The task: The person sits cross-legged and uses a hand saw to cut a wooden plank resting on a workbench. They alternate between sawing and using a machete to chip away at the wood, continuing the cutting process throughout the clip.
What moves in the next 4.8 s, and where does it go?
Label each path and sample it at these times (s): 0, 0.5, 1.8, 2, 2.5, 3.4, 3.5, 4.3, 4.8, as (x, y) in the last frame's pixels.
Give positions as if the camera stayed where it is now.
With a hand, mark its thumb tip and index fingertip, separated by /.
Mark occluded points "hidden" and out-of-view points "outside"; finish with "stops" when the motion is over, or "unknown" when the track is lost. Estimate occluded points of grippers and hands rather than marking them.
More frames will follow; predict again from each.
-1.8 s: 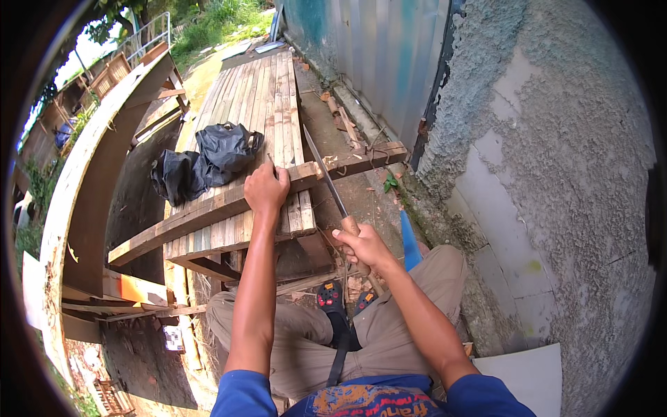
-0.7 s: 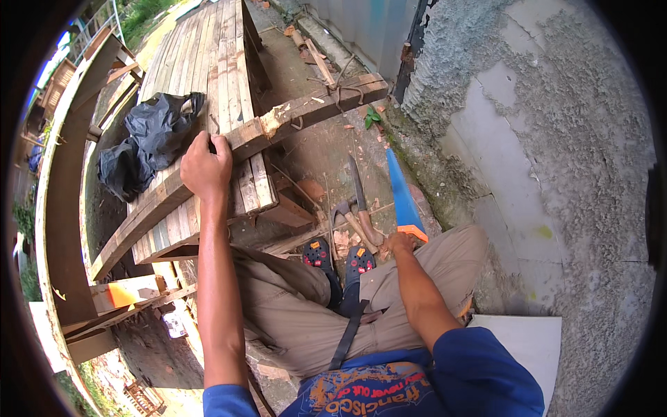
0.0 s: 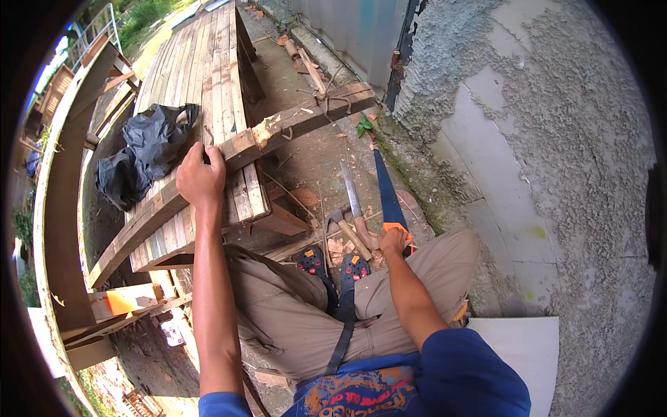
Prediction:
hand saw with orange handle: (391, 206) (370, 219) (390, 278) (414, 358) (224, 415) (150, 219) hidden (237, 242) (196, 279)
long dark wooden plank with nails: (224, 156) (203, 173) (196, 178) (195, 176) (200, 174) (202, 180) (201, 178) (212, 167) (201, 171)
left hand: (209, 146)/(204, 157) (213, 143)/(208, 151) (214, 140)/(211, 147) (221, 135)/(215, 146) (255, 160)/(218, 149) (264, 168)/(230, 154) (263, 166)/(231, 151) (261, 161)/(225, 146) (235, 124)/(229, 142)
right hand: (383, 231)/(392, 233) (372, 218)/(377, 225) (412, 225)/(411, 231) (449, 296)/(447, 266) (327, 278)/(330, 253) (289, 221)/(294, 227) (326, 307)/(330, 285) (307, 242)/(313, 254) (294, 249)/(303, 258)

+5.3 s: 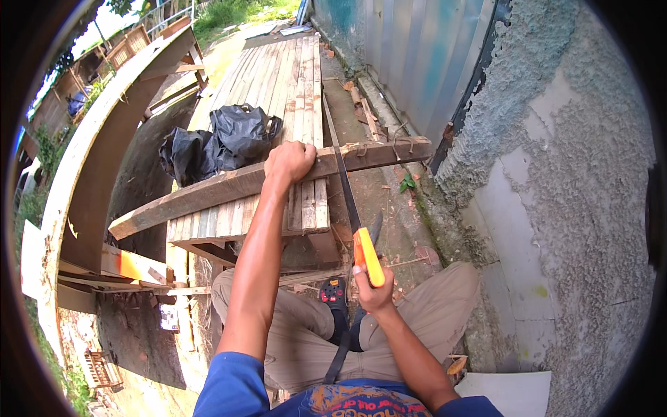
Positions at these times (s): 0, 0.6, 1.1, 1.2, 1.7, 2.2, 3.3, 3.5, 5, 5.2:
hand saw with orange handle: (352, 214) (351, 193) (352, 227) (346, 182) (353, 215) (363, 249) (359, 246) (352, 153) (357, 237) (342, 159)
right hand: (356, 268)/(359, 279) (351, 243)/(354, 255) (354, 276)/(358, 286) (345, 232)/(351, 245) (357, 267)/(362, 278) (370, 309)/(373, 315) (361, 297)/(364, 304) (351, 189)/(353, 206) (360, 288)/(364, 295) (346, 208)/(351, 224)

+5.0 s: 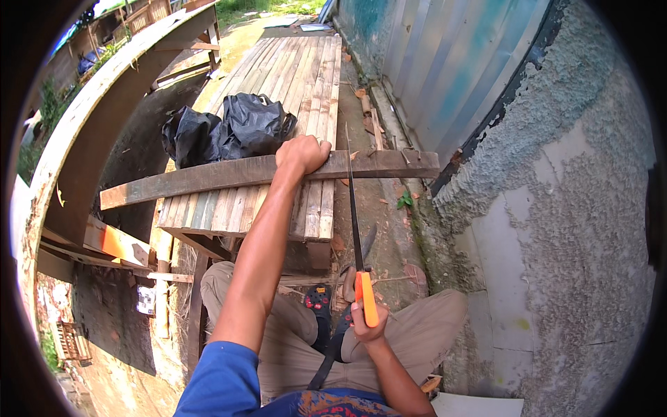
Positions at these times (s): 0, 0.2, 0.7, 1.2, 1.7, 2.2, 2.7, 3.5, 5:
hand saw with orange handle: (357, 250) (356, 170) (360, 194) (355, 246) (355, 266) (357, 205) (360, 222) (371, 225) (365, 231)
long dark wooden plank with nails: (271, 169) (273, 169) (275, 169) (274, 166) (273, 172) (277, 177) (279, 187) (256, 211) (255, 211)
left hand: (326, 143)/(309, 152) (329, 143)/(311, 152) (330, 145)/(314, 154) (325, 142)/(309, 150) (331, 156)/(318, 156) (331, 163)/(321, 165) (339, 173)/(327, 175) (302, 231)/(271, 196) (235, 187)/(229, 187)
right hand: (353, 302)/(356, 309) (352, 221)/(354, 237) (354, 244)/(356, 260) (350, 300)/(352, 304) (344, 333)/(358, 311) (346, 255)/(347, 259) (355, 281)/(354, 286) (385, 285)/(378, 298) (365, 290)/(368, 291)

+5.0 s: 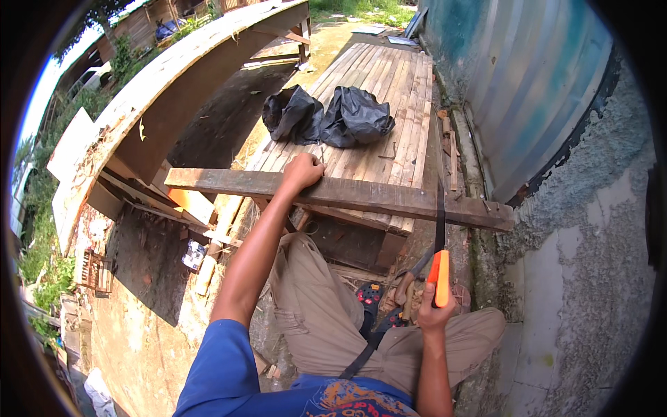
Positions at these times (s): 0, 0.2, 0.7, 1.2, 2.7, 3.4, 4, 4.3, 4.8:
hand saw with orange handle: (440, 229) (446, 221) (477, 203) (453, 276) (525, 270) (484, 293) (464, 296) (460, 291) (455, 293)
long dark wooden plank with nails: (340, 194) (340, 194) (355, 191) (360, 192) (365, 182) (363, 182) (370, 180) (366, 182) (373, 180)
thin wooden stick: (446, 290) (446, 290) (446, 290) (446, 290) (446, 290) (446, 290) (446, 290) (453, 284) (464, 274)
left hand: (325, 166)/(318, 165) (335, 144)/(335, 143) (405, 188)/(390, 178) (400, 181)/(386, 183) (396, 174)/(384, 172) (409, 180)/(386, 166) (409, 202)/(386, 167) stops
right hand: (428, 283)/(428, 286) (425, 279)/(428, 284) (419, 277)/(421, 282) (410, 353)/(412, 351) (432, 265)/(428, 277) (442, 305)/(449, 307) (420, 315)/(432, 307) (433, 298)/(433, 299) (410, 317)/(411, 319)

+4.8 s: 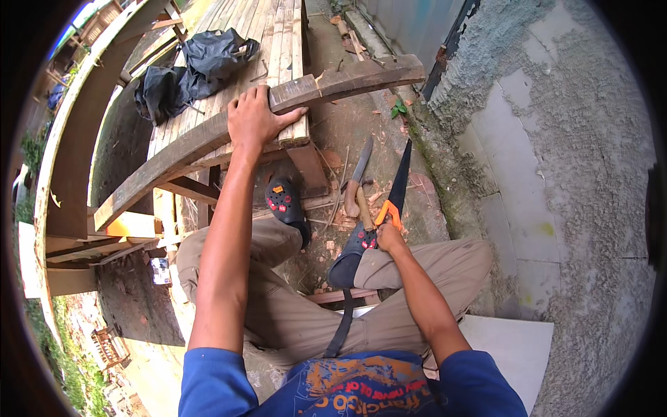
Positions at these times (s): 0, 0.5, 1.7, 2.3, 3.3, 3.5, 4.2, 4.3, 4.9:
machete with wooden handle: (360, 170) (360, 170) (356, 167) (423, 186) (352, 121) (449, 104) (412, 107) (341, 126) (341, 126)
long dark wooden plank with nails: (250, 113) (241, 119) (238, 125) (241, 128) (238, 132) (236, 136) (240, 131) stops
thin wooden stick: (409, 162) (414, 149) (400, 169) stops
left hand: (301, 113)/(261, 90) (300, 113)/(260, 90) (301, 117)/(260, 97) (292, 93)/(266, 105) (274, 99)/(267, 109) (271, 100)/(265, 110) (275, 97)/(269, 106) stops
right hand: (375, 230)/(379, 231) (413, 194)/(415, 191) (343, 194)/(351, 189) (398, 210)/(392, 213) (341, 158)/(345, 175) (377, 135)/(374, 154) (357, 148)/(361, 162) (335, 165)/(345, 176) (333, 164)/(342, 179)

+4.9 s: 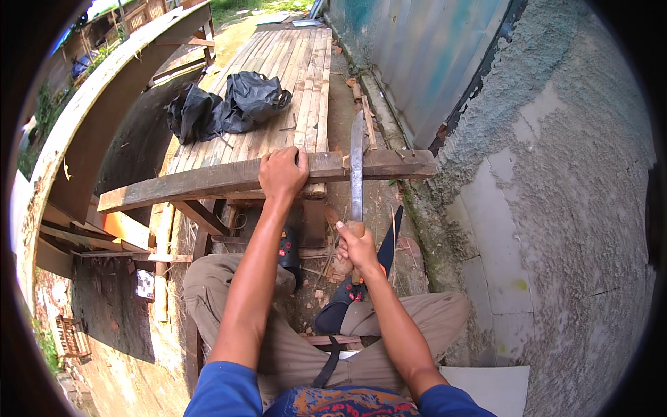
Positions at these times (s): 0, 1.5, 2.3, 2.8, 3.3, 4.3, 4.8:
machete with wooden handle: (356, 188) (397, 217) (384, 242) (422, 164) (445, 151) (422, 141) (408, 146)
right hand: (342, 219)/(348, 233) (376, 245)/(372, 259) (363, 282)/(362, 287) (403, 203)/(376, 213) (420, 191)/(387, 200) (431, 172)/(396, 189) (421, 173)/(390, 193)

